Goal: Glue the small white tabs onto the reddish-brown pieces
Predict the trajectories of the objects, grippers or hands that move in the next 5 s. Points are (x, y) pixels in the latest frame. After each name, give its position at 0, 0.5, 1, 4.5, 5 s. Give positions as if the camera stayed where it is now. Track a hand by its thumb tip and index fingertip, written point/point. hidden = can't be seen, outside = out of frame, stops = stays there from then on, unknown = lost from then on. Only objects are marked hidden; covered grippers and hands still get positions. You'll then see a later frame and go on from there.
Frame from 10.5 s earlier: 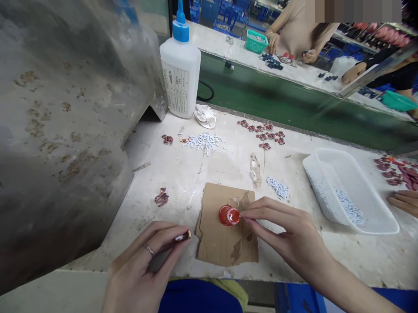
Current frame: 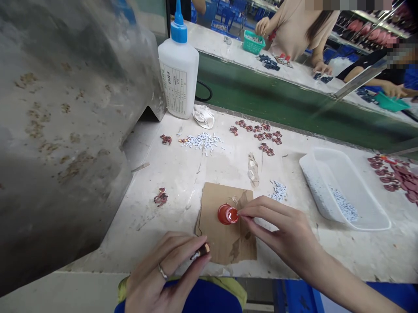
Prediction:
reddish-brown piece: (202, 251) (219, 252) (218, 252) (247, 134) (247, 134)
small white tab: (237, 215) (240, 236) (229, 249) hidden hidden
left hand: (202, 254)/(207, 243) (216, 256)/(223, 248) (220, 261)/(225, 251) unknown
right hand: (248, 217)/(238, 220) (249, 237)/(247, 243) (235, 251)/(235, 259) (280, 193)/(277, 195) (268, 171)/(264, 171)

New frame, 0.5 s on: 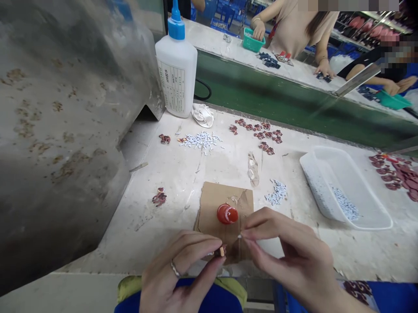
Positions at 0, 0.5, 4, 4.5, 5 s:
reddish-brown piece: (219, 252) (218, 251) (247, 133) stops
small white tab: (239, 237) (228, 249) hidden hidden hidden
small white tab: hidden hidden hidden (263, 170) (260, 178)
right hand: (248, 237)/(246, 243) (234, 252)/(234, 260) (280, 192)/(277, 194) (267, 170)/(264, 170) (268, 179)/(261, 179)

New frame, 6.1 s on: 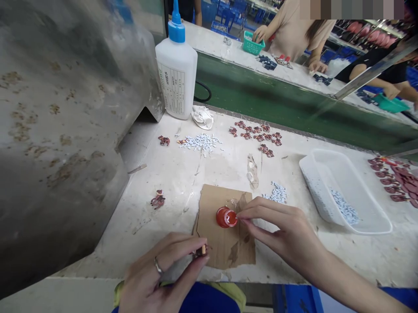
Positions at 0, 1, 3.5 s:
reddish-brown piece: (201, 251) (213, 255) (248, 142)
small white tab: (236, 217) (225, 253) hidden
left hand: (198, 254)/(205, 246) (212, 262)/(220, 255) unknown
right hand: (246, 218)/(238, 223) (231, 254)/(228, 264) (274, 215)/(266, 215)

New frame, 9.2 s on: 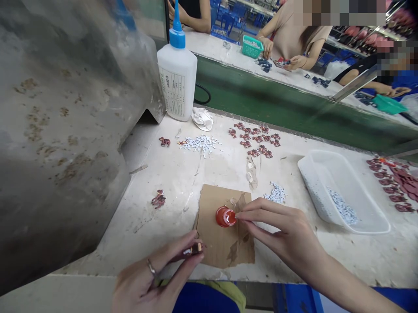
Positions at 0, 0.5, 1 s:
reddish-brown piece: (197, 248) (206, 250) (218, 255)
small white tab: (235, 217) (237, 217) (227, 252)
left hand: (197, 253)/(198, 234) (207, 253)/(206, 242) (215, 261)/(221, 253)
right hand: (247, 219)/(236, 220) (249, 220)/(243, 224) (234, 255)/(233, 264)

